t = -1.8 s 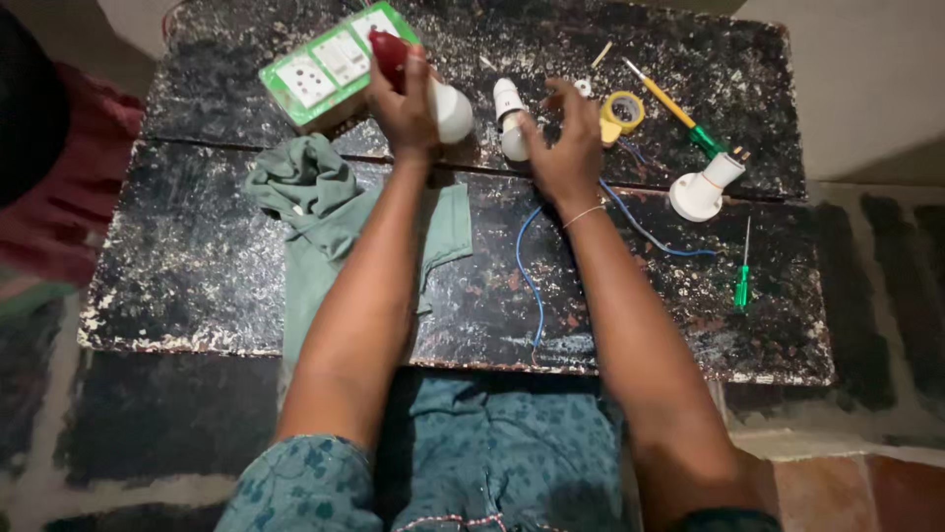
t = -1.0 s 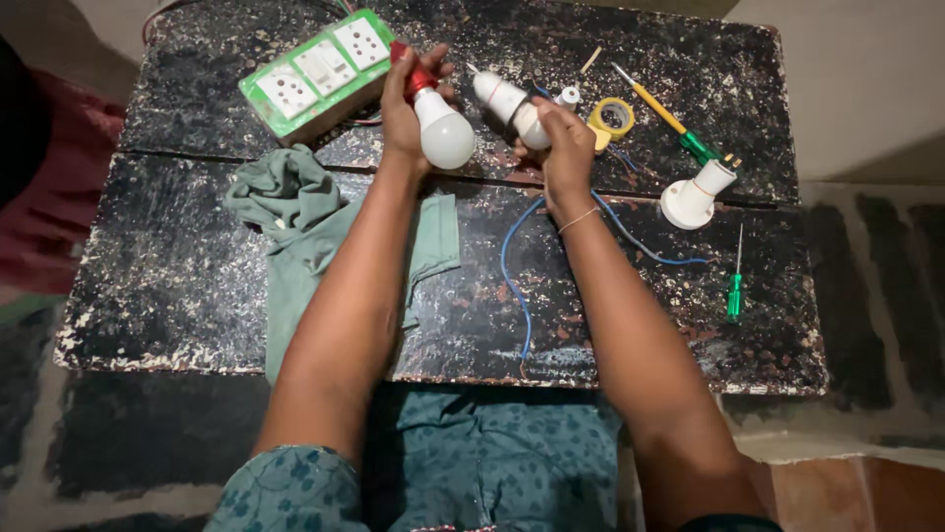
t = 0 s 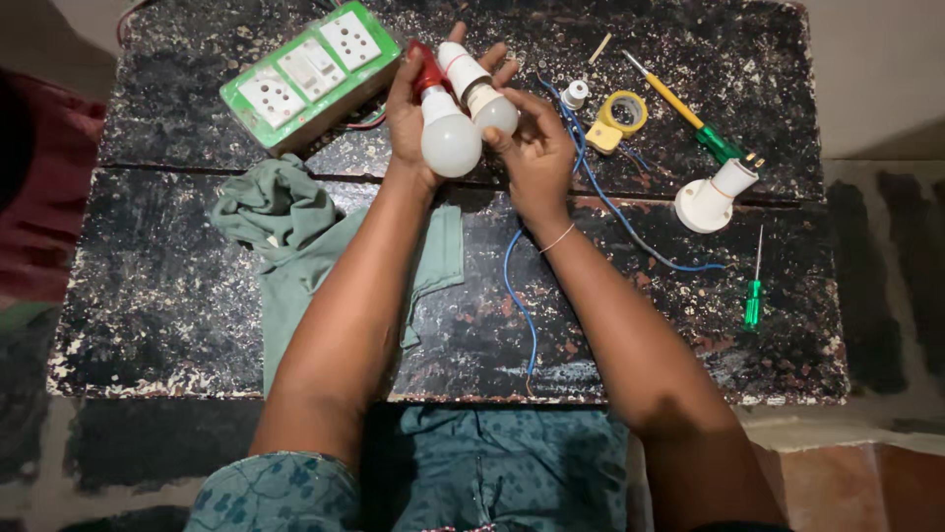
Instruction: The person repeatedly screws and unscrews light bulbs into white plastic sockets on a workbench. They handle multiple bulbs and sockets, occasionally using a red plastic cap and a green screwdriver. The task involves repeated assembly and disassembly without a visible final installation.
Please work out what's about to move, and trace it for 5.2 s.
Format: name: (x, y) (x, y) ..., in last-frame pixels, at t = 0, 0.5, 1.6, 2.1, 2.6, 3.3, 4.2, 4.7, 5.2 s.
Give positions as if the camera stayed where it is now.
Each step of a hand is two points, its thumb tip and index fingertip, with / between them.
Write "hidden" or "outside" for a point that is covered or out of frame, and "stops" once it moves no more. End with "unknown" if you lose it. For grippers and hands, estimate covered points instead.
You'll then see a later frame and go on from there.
large white bulb with red socket: (444, 127) (447, 125) (445, 125) (450, 124) (470, 123) (474, 129) (474, 133) (483, 126) (483, 126)
small bulb with white socket: (477, 92) (476, 95) (478, 97) (496, 93) (504, 105) (510, 110) (505, 112) (520, 113) (520, 113)
red plastic socket cap: (422, 56) (424, 56) (423, 63) (420, 60) (461, 69) (468, 59) (472, 68) (487, 61) (487, 61)
left hand: (411, 54)/(461, 22) (415, 61)/(462, 30) (419, 60)/(465, 35) (424, 56)/(464, 40) (454, 85)/(446, 52) (475, 92)/(458, 41) (475, 110)/(477, 36) (446, 90)/(445, 37) (445, 65)/(449, 51)
right hand: (487, 131)/(507, 93) (493, 135)/(506, 94) (486, 147)/(500, 83) (492, 143)/(512, 94) (500, 143)/(515, 98) (506, 149)/(516, 109) (500, 148)/(510, 112) (567, 118)/(565, 92) (573, 117)/(583, 99)

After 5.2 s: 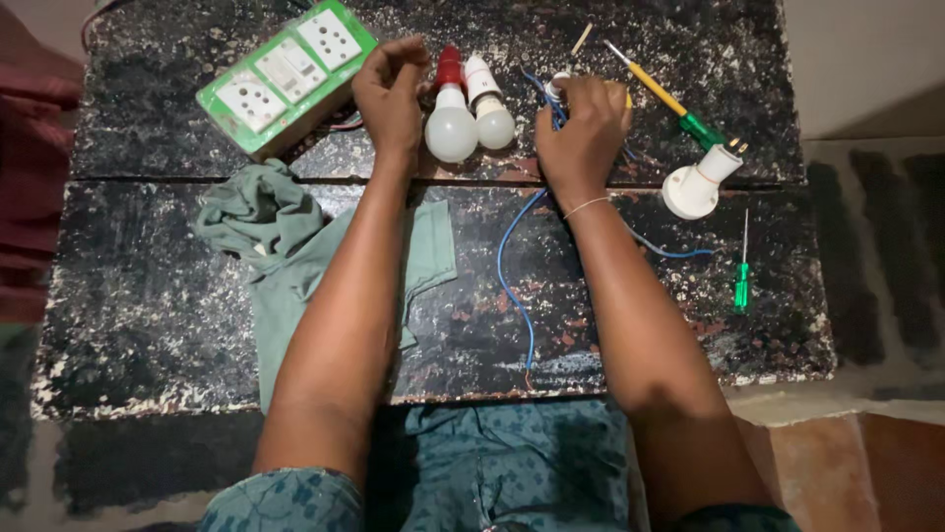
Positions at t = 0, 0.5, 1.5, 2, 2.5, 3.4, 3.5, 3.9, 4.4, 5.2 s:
large white bulb with red socket: (450, 118) (450, 118) (450, 118) (450, 118) (450, 118) (450, 118) (450, 118) (448, 127) (428, 97) (481, 165)
white angled lamp holder with round base: (700, 183) (700, 183) (700, 183) (700, 183) (700, 183) (707, 192) (716, 179) (536, 146) (485, 173) (488, 202)
red plastic socket cap: (450, 56) (450, 56) (450, 56) (450, 56) (450, 56) (450, 56) (450, 56) (462, 59) (433, 7) (563, 85)
left hand: (414, 61)/(417, 46) (422, 63)/(426, 45) (487, 91)/(489, 81) (476, 87)/(479, 74) (466, 88)/(463, 66) (459, 98)/(442, 62) (461, 100)/(438, 62) (451, 104)/(430, 63) (422, 75)/(414, 26) (471, 145)/(507, 98)
right hand: (547, 109)/(557, 90) (556, 100)/(558, 84) (512, 106)/(511, 93) (527, 105)/(525, 93) (553, 105)/(563, 67) (704, 173)/(789, 114) (711, 154)/(800, 95) (513, 167)/(582, 66) (463, 193)/(495, 97) (501, 140)/(490, 121)

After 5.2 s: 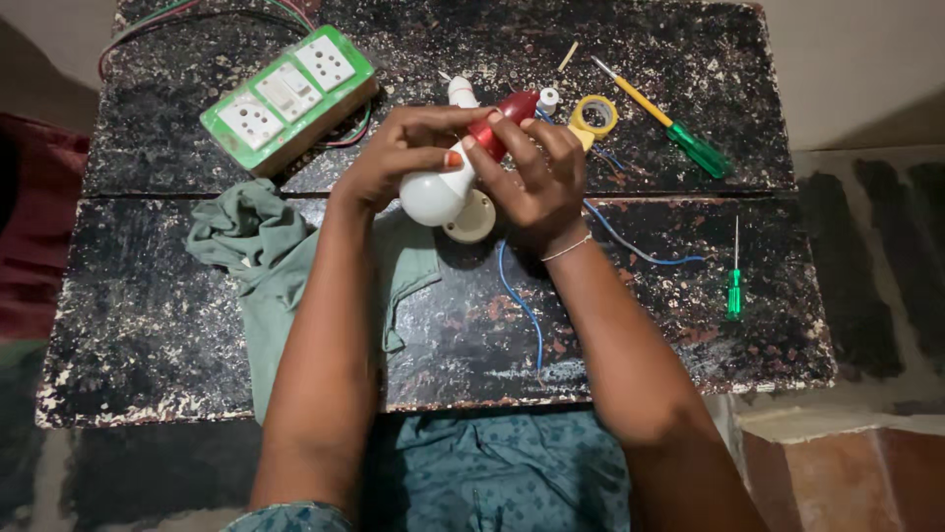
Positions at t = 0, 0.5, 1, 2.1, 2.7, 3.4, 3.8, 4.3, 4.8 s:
large white bulb with red socket: (446, 183) (680, 87) (657, 73) (571, 103) (585, 103) (580, 83) (575, 80) (572, 92) (570, 99)
white angled lamp holder with round base: (470, 217) (469, 209) (474, 163) (428, 81) (446, 80) (455, 69) (440, 66) (417, 65) (384, 73)
red plastic socket cap: (520, 106) (602, 107) (575, 127) (483, 131) (491, 116) (521, 157) (517, 154) (499, 130) (493, 126)
left hand: (451, 162)/(486, 117) (456, 188)/(465, 148) (476, 177)/(482, 133) (384, 81)/(428, 70) (407, 74)/(434, 79) (425, 83)/(418, 51) (436, 84)/(403, 36) (441, 88)/(397, 59) (388, 74)/(397, 43)
right hand: (481, 156)/(468, 139) (627, 90)/(641, 85) (625, 88)/(625, 84) (519, 131)/(637, 101) (528, 126)/(651, 108) (549, 116)/(641, 73) (538, 114)/(629, 74) (519, 116)/(624, 77) (516, 121)/(627, 80)

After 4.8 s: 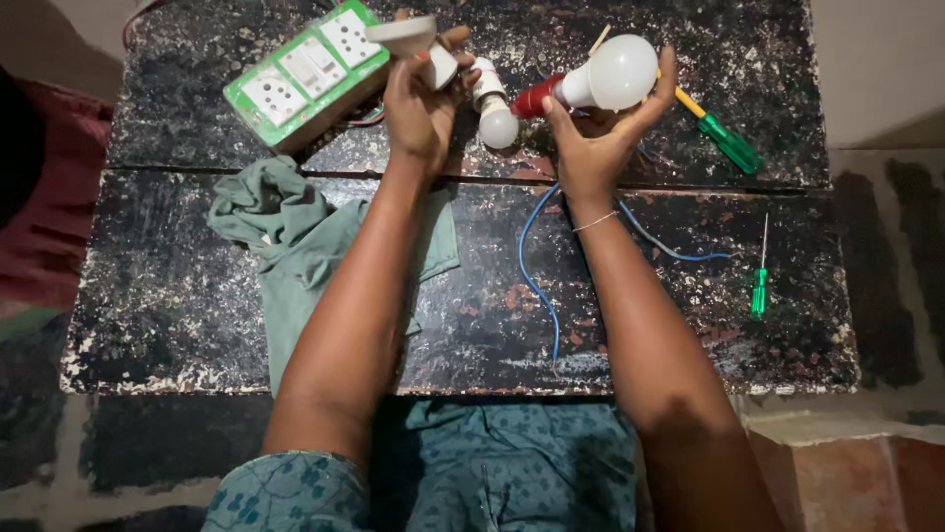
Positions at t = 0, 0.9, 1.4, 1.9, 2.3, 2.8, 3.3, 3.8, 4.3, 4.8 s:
large white bulb with red socket: (605, 78) (618, 88) (609, 89) (593, 93) (572, 93) (550, 104) (523, 154) (520, 164) (520, 151) (519, 159)
white angled lamp holder with round base: (418, 47) (447, 47) (431, 60) (436, 72) (436, 83) (398, 94) stops
red plastic socket cap: (523, 106) (523, 77) (535, 58) (520, 75) (493, 80) (470, 89) (471, 124) hidden hidden hidden
left hand: (419, 52)/(429, 20) (452, 46)/(439, 33) (482, 67)/(451, 28) (479, 74)/(402, 33) (469, 78)/(412, 63) (442, 56)/(450, 37) (460, 75)/(466, 103) (509, 113)/(491, 123) (502, 95)/(487, 117) (512, 110)/(489, 128)
right hand: (547, 102)/(665, 61) (583, 86)/(666, 67) (608, 88)/(604, 72) (617, 93)/(601, 73) (590, 95)/(583, 73) (561, 104)/(562, 78) (524, 162)/(502, 114) (499, 179)/(509, 157) (491, 167)/(522, 139) (503, 180)/(515, 122)

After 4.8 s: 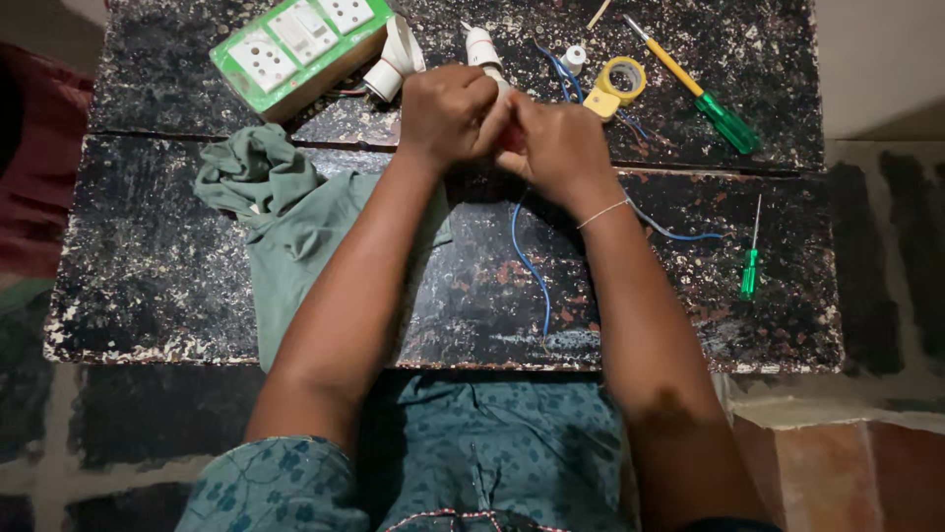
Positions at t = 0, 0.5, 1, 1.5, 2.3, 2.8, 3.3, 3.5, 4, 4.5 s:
large white bulb with red socket: (514, 139) (503, 113) (505, 108) (504, 106) (535, 102) (543, 92) (550, 93) (563, 97) (565, 99) (585, 88)
red plastic socket cap: hidden hidden hidden (483, 97) (511, 77) (521, 65) (462, 42) (515, 92) (519, 109) (522, 126)
left hand: (508, 87)/(483, 105) (483, 60)/(478, 92) (484, 59)/(479, 89) (477, 44)/(475, 99) (520, 75)/(512, 68) (532, 81)/(528, 33) (490, 47)/(466, 24) (527, 103)/(529, 67) (530, 133)/(536, 108) (419, 40)/outside
right hand: (496, 161)/(511, 101) (500, 114)/(511, 107) (495, 136)/(512, 81) (519, 101)/(514, 73) (503, 93)/(542, 63) (507, 84)/(554, 51) (514, 79)/(556, 56) (528, 78)/(571, 58) (531, 79)/(570, 58) (553, 68)/(589, 51)

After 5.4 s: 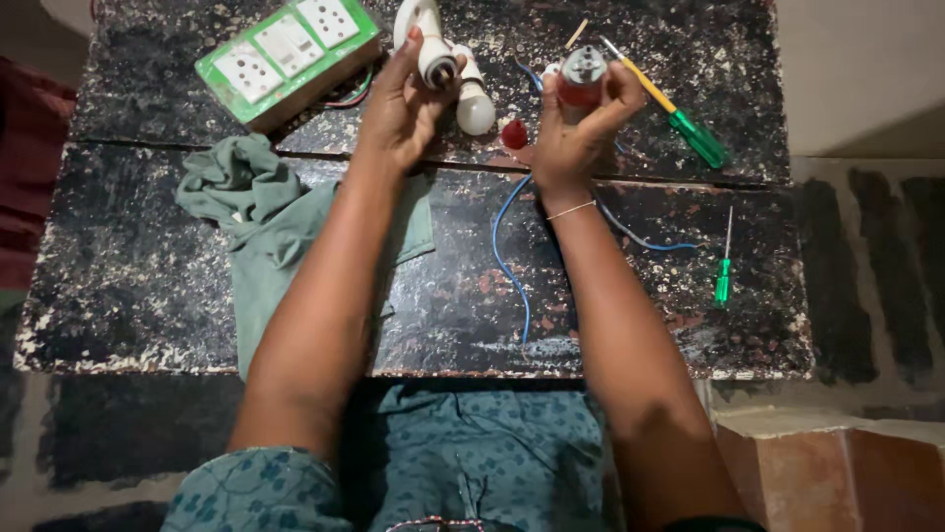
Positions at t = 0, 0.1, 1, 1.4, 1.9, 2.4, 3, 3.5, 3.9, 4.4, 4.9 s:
large white bulb with red socket: (579, 95) (562, 90) (463, 103) (461, 99) (463, 99) (525, 111) (531, 147) stops
white angled lamp holder with round base: (425, 40) (421, 35) (399, 60) (404, 63) (404, 65) (403, 58) (431, 65) (453, 75) (445, 61) (444, 58) (437, 55)
small white plastic socket cap: (551, 78) (551, 78) (551, 78) (551, 78) (551, 78) (551, 78) (551, 78) (560, 100) (591, 68) (555, 87) (585, 77)
left hand: (411, 37)/(430, 28) (402, 34)/(427, 31) (392, 31)/(400, 39) (394, 37)/(401, 37) (398, 39)/(386, 33) (398, 39)/(377, 26) (430, 43)/(420, 37) (454, 54)/(439, 45) (439, 43)/(435, 26) (436, 43)/(437, 26) (427, 39)/(431, 22)
right hand: (549, 77)/(618, 57) (529, 83)/(590, 57) (490, 127)/(493, 92) (494, 119)/(492, 89) (498, 117)/(495, 94) (520, 127)/(541, 91) (609, 83)/(608, 62) (565, 108)/(559, 87) (584, 73)/(602, 50) (536, 88)/(548, 64) (616, 78)/(596, 48)

